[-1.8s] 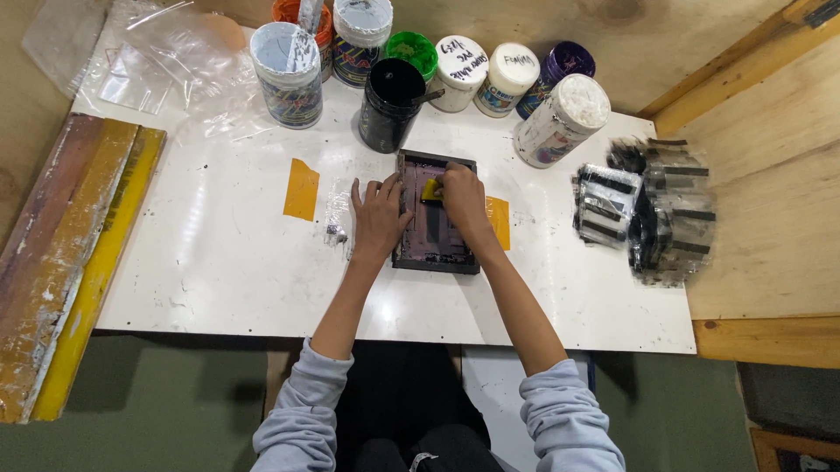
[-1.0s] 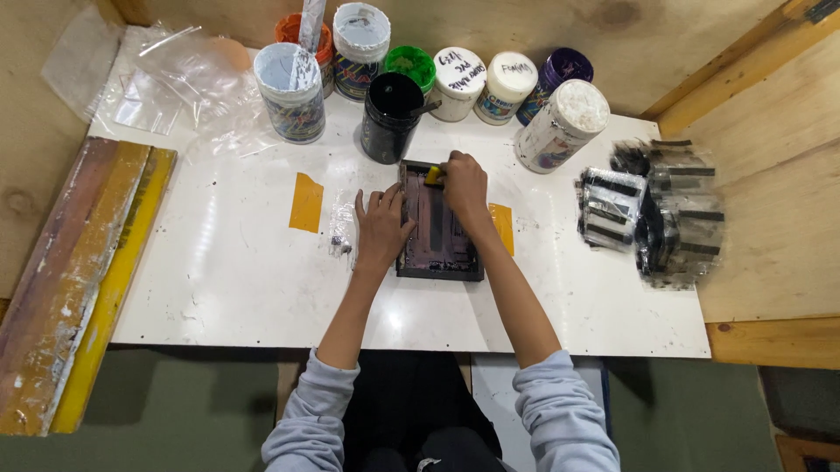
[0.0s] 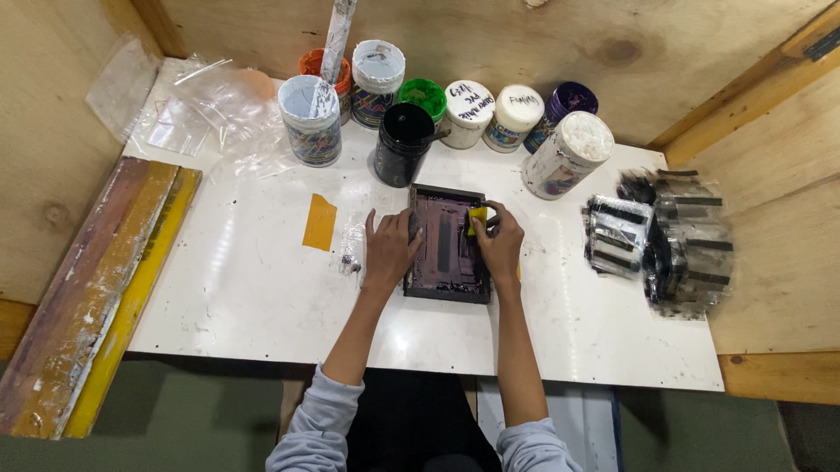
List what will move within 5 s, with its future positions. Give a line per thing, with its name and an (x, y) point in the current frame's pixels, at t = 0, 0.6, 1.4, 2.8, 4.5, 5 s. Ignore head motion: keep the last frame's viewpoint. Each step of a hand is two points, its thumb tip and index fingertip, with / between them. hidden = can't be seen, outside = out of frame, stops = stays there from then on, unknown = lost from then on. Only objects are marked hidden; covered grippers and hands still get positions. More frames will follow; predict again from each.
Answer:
black-framed printing screen: (448, 245) (445, 243) (503, 220) (407, 242) stops
small yellow squeegee: (478, 220) (477, 219) (544, 209) (440, 221) (409, 214) (406, 239)
left hand: (416, 223)/(408, 209) (422, 223)/(410, 209) (400, 211)/(400, 200) (376, 206)/(369, 194) (382, 223)/(375, 196) (380, 222)/(374, 197)
right hand: (475, 231)/(480, 214) (479, 241)/(475, 219) (536, 231)/(545, 207) (437, 242)/(442, 222) (422, 220)/(421, 212) (419, 252)/(413, 241)

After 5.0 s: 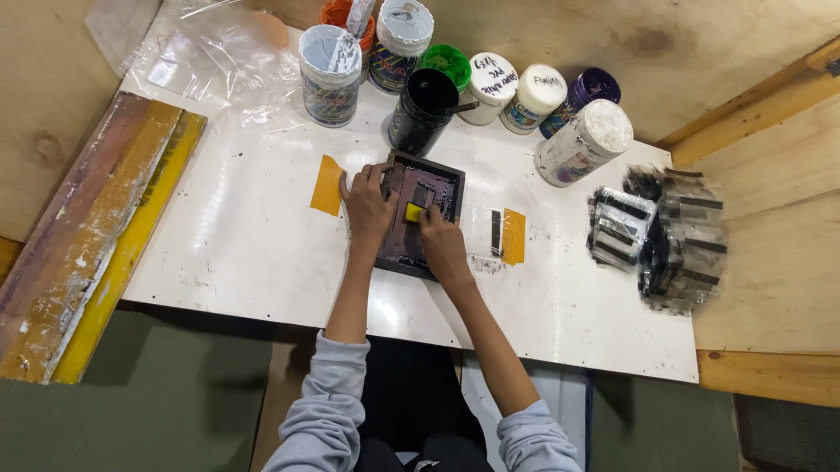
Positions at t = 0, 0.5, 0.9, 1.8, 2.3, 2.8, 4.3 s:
small yellow squeegee: (415, 212) (409, 237) (407, 247) (418, 244) (414, 248) (412, 236) (457, 183)
right hand: (427, 227)/(421, 214) (426, 250)/(416, 236) (423, 263)/(413, 248) (428, 246)/(427, 237) (417, 253)/(420, 239) (417, 241)/(422, 231) (454, 178)/(464, 180)

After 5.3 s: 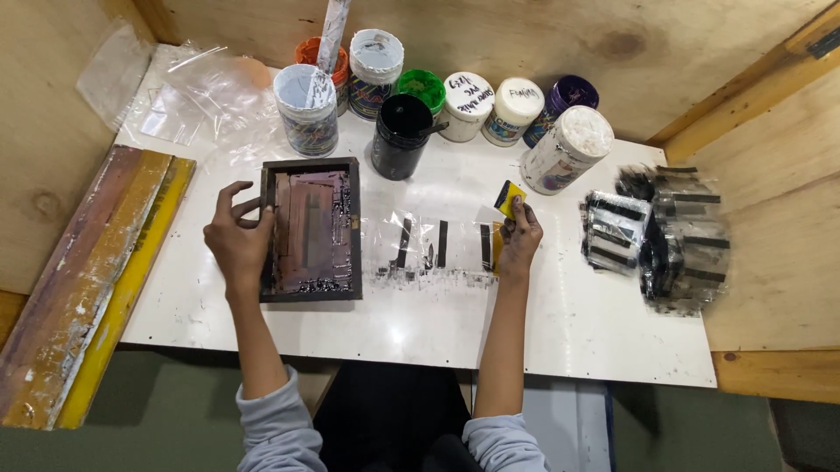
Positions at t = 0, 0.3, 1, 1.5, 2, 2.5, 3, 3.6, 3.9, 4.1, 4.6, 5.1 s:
black-framed printing screen: (311, 229) (338, 238) (330, 235) (271, 239) (262, 239) (262, 239) (262, 239) (262, 239) (262, 239) (262, 239) (279, 239) (346, 240)
small yellow squeegee: (509, 199) (505, 200) (498, 199) (501, 200) (501, 200) (556, 210) (553, 206) stops
left hand: (268, 215)/(252, 186) (303, 214)/(296, 186) (295, 215)/(284, 187) (245, 214)/(231, 192) (367, 252)/(363, 232) (346, 274)/(330, 249) (371, 282)/(366, 264) (363, 278)/(361, 262) (362, 279)/(356, 262) (301, 293)/(250, 264) (263, 304)/(242, 295) (316, 298)/(305, 286)
right hand: (516, 195)/(512, 202) (513, 197)/(509, 204) (505, 196)/(503, 201) (507, 197)/(504, 203) (508, 197)/(504, 202) (562, 212)/(555, 208) (561, 209)/(554, 206) stops

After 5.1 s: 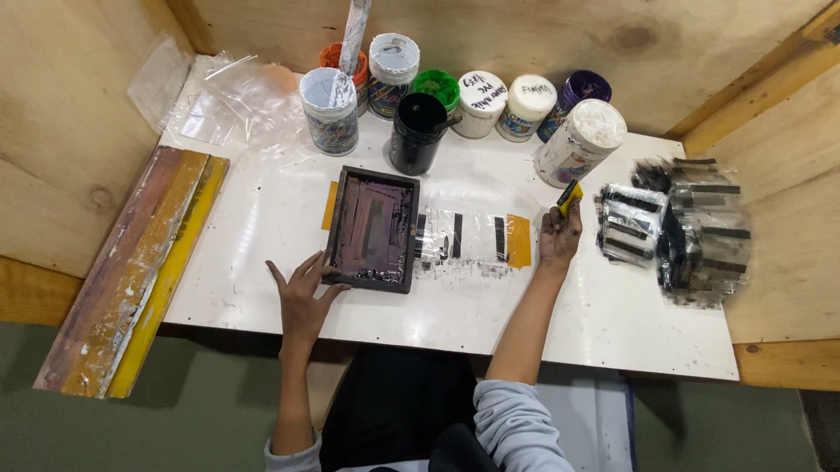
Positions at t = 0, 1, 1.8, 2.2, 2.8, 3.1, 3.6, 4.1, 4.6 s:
small yellow squeegee: (570, 198) (485, 193) (403, 203) (387, 195) (379, 230) (373, 250) (395, 202) (377, 218) (377, 248)
left hand: (345, 282)/(335, 271) (354, 281)/(341, 270) (358, 279)/(347, 270) (357, 279)/(348, 268) (356, 278)/(347, 265) (357, 277)/(339, 244) (401, 285)/(338, 237) (399, 284)/(339, 236) (390, 289)/(339, 236)
right hand: (578, 198)/(571, 197) (487, 194)/(487, 188) (402, 205)/(406, 195) (393, 199)/(391, 195) (391, 241)/(384, 232) (387, 262)/(379, 251) (396, 214)/(398, 207) (385, 227)/(380, 220) (385, 261)/(378, 254)

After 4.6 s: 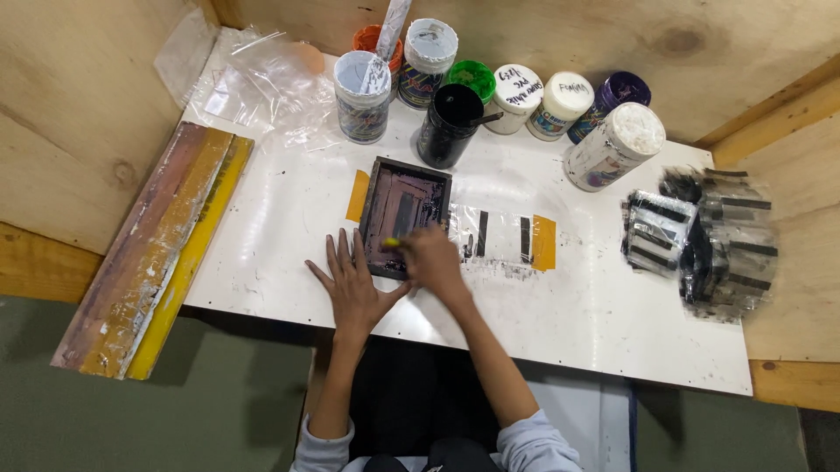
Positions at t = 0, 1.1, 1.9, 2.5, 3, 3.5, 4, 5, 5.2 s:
small yellow squeegee: (392, 243) (403, 231) (404, 236) (399, 239) (407, 202) (412, 184) (396, 223) (399, 197) (393, 223)
right hand: (401, 256)/(393, 249) (417, 239)/(408, 231) (414, 240)/(412, 226) (404, 237)/(406, 230) (411, 204)/(414, 196) (408, 189)/(414, 181) (402, 231)/(401, 225) (405, 204)/(403, 196) (401, 230)/(398, 225)

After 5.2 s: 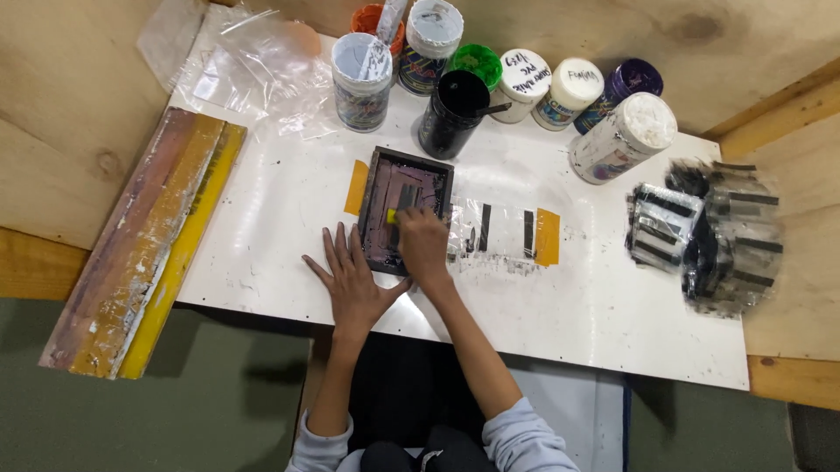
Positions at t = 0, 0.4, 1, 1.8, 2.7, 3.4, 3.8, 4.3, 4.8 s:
black-framed printing screen: (404, 211) (404, 215) (402, 218) (294, 220) stops
small yellow squeegee: (392, 216) (389, 251) (393, 266) (299, 270) (299, 271) (302, 265) (303, 265) (300, 266) (296, 266)
clear plastic sheet with black stripes: (493, 229) (493, 229) (493, 229) (462, 229) (484, 226) (787, 209) outside (830, 146) (785, 204)
left hand: (414, 282)/(356, 226) (395, 284)/(355, 228) (393, 278)/(366, 262) (310, 284)/(272, 283) (310, 283)/(269, 283) (312, 276)/(265, 271) (313, 277)/(270, 275) (307, 280)/(254, 265) (303, 278)/(249, 262)
right hand: (401, 224)/(398, 219) (396, 256)/(392, 251) (454, 254)/(454, 243) (545, 237)/(555, 231) (575, 225)/(572, 224) outside outside outside (824, 264)/(814, 249)

